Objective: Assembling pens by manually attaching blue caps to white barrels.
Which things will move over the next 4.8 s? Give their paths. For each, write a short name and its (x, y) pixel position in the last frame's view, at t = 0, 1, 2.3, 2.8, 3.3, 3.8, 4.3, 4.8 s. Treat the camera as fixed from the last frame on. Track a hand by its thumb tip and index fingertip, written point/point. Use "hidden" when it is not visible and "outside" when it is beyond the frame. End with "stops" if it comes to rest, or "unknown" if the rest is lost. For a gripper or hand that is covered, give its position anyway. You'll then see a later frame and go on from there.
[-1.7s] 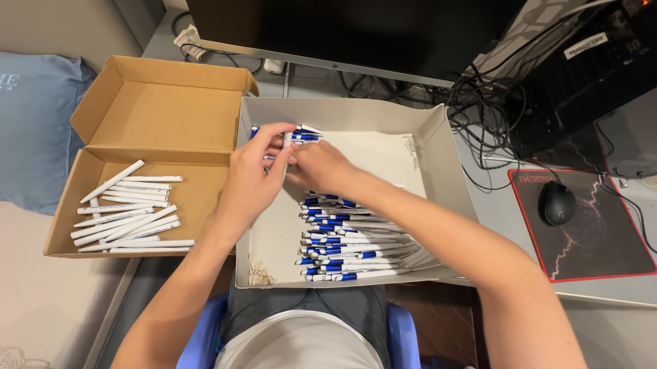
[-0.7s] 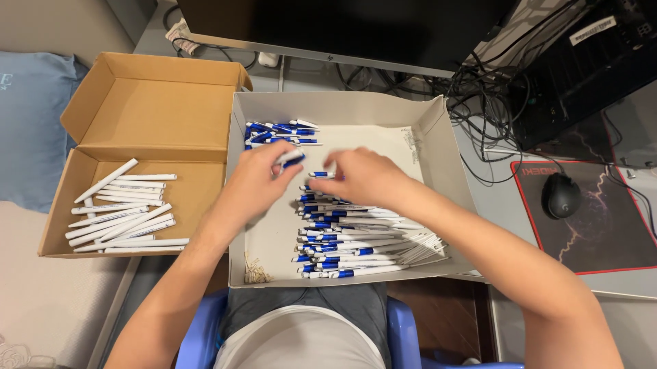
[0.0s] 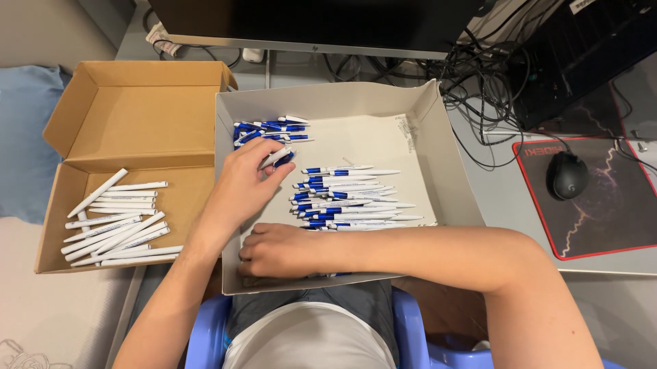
white pen barrel: (275, 157) (288, 165) (297, 172) (295, 172) (298, 174) (297, 167) (302, 172) (303, 174)
blue pen cap with white clip: (283, 160) (308, 169) (309, 178) (308, 177) (314, 176) (343, 154) (332, 157) (334, 165)
small metal spring: hidden (337, 145) (321, 172) (315, 169) (319, 170) hidden hidden hidden
left hand: (288, 166)/(289, 158) (309, 180)/(307, 165) (309, 186)/(312, 176) (309, 185)/(313, 173) (312, 187)/(316, 174) (297, 175)/(310, 156) (306, 176)/(317, 157) (307, 178)/(315, 172)
right hand: (257, 264)/(254, 264) (340, 148)/(334, 142) (325, 176)/(323, 168) (324, 174)/(313, 169) (323, 181)/(317, 171) (345, 158)/(340, 149) (337, 158)/(324, 151) (332, 167)/(317, 160)

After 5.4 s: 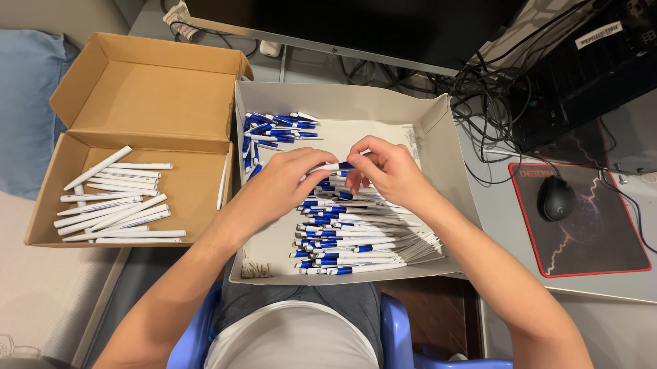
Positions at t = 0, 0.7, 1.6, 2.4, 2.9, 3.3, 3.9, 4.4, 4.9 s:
white pen barrel: (321, 169) (324, 171) (322, 172) (323, 175) (322, 175) (323, 176) (323, 176) (324, 173) (367, 181)
blue pen cap with white clip: (347, 165) (346, 170) (348, 168) (350, 172) (349, 174) (348, 174) (349, 174) (353, 158) (389, 133)
left hand: (328, 171)/(340, 161) (330, 175)/(341, 163) (328, 174)/(336, 168) (329, 181)/(337, 171) (329, 179)/(335, 170) (328, 182)/(332, 174) (328, 181)/(334, 176) (327, 180)/(336, 172) (304, 157)/(309, 158)
right hand: (350, 160)/(347, 165) (352, 160)/(352, 182) (351, 168)/(351, 180) (349, 174)/(346, 171) (349, 178)/(348, 173) (345, 184)/(341, 170) (346, 180)/(343, 168) (350, 163)/(346, 161) (390, 131)/(381, 108)

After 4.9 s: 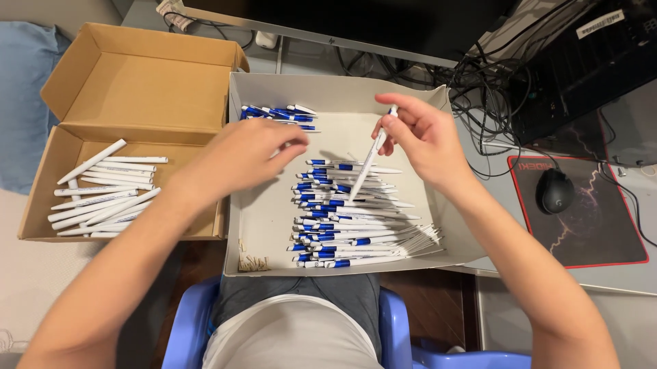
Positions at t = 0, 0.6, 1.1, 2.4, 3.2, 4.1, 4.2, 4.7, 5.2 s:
white pen barrel: (364, 172) (397, 159) (415, 178) hidden hidden hidden hidden hidden hidden
blue pen cap with white clip: (387, 123) (397, 122) (404, 129) hidden hidden hidden hidden hidden hidden
thin white ink refill: hidden hidden hidden hidden hidden (393, 192) (387, 179) (357, 164) (354, 167)
left hand: (301, 148)/(306, 148) (276, 164)/(274, 159) (273, 161)/(264, 156) (304, 140)/(313, 142) (345, 152)/(345, 153) (338, 166)/(342, 172) (337, 168)/(339, 176) (334, 167)/(332, 165) (332, 165)/(330, 165)
right hand: (387, 121)/(379, 98) (398, 116)/(381, 103) (399, 102)/(384, 111) (416, 207)/(416, 210) (440, 228)/(431, 228) (422, 177)/(416, 178) (412, 166)/(407, 168) (378, 157)/(374, 134) (363, 171)/(354, 167)

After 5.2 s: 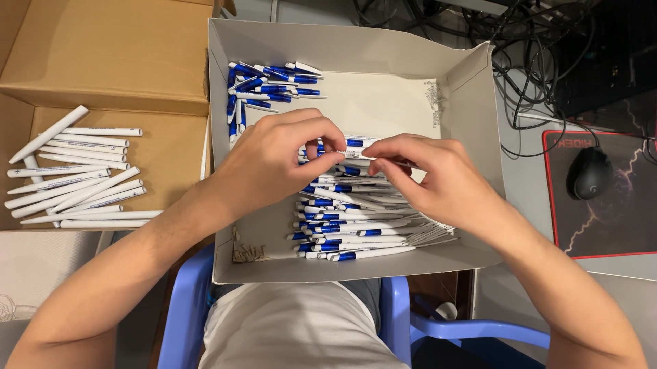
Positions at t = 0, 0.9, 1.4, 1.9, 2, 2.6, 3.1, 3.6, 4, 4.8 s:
thin white ink refill: (368, 158) (391, 149) (394, 153) (393, 150) (390, 150) (388, 151) (391, 143) (366, 152) (346, 158) hidden
white pen barrel: (103, 131) (103, 131) (103, 131) (103, 131) (103, 131) (140, 130) (148, 105) (304, 168) (303, 175) (237, 115)
left hand: (339, 155)/(337, 155) (327, 132)/(326, 109) (252, 133)/(253, 140) (156, 72)/(149, 76) (140, 108)/(129, 101) (118, 120)/(128, 126) (158, 107)/(156, 95) (316, 163)/(323, 153) (327, 166)/(329, 160) (264, 93)/(276, 80)
right hand: (378, 163)/(367, 157) (374, 150)/(374, 153) (380, 150)/(376, 156) (378, 150)/(375, 156) (379, 151)/(374, 157) (376, 153)/(371, 158) (376, 143)/(373, 147) (370, 148)/(370, 151) (346, 159)/(343, 150) (260, 224)/(271, 214)

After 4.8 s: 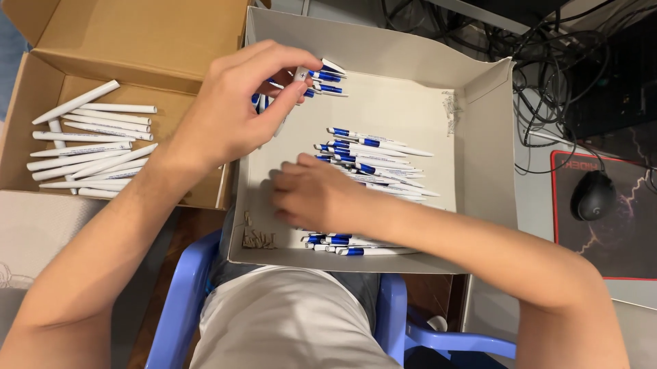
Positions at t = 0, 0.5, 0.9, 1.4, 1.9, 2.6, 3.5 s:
white pen barrel: (293, 94) (300, 77) (314, 74) (271, 103) (253, 115) (249, 112) (333, 128)
small metal spring: hidden hidden hidden hidden hidden (397, 121) (403, 107)
left hand: (304, 82)/(318, 70) (308, 79)/(320, 67) (306, 85)/(316, 79) (294, 118)/(307, 110) (276, 123)/(284, 125) (269, 125)/(275, 120) (374, 57)/(363, 48)
right hand: (275, 213)/(286, 204) (247, 219)/(261, 212) (258, 207)/(264, 210) (273, 193)/(270, 198) (302, 203)/(292, 202) (400, 124)/(395, 117) (410, 110)/(400, 97)

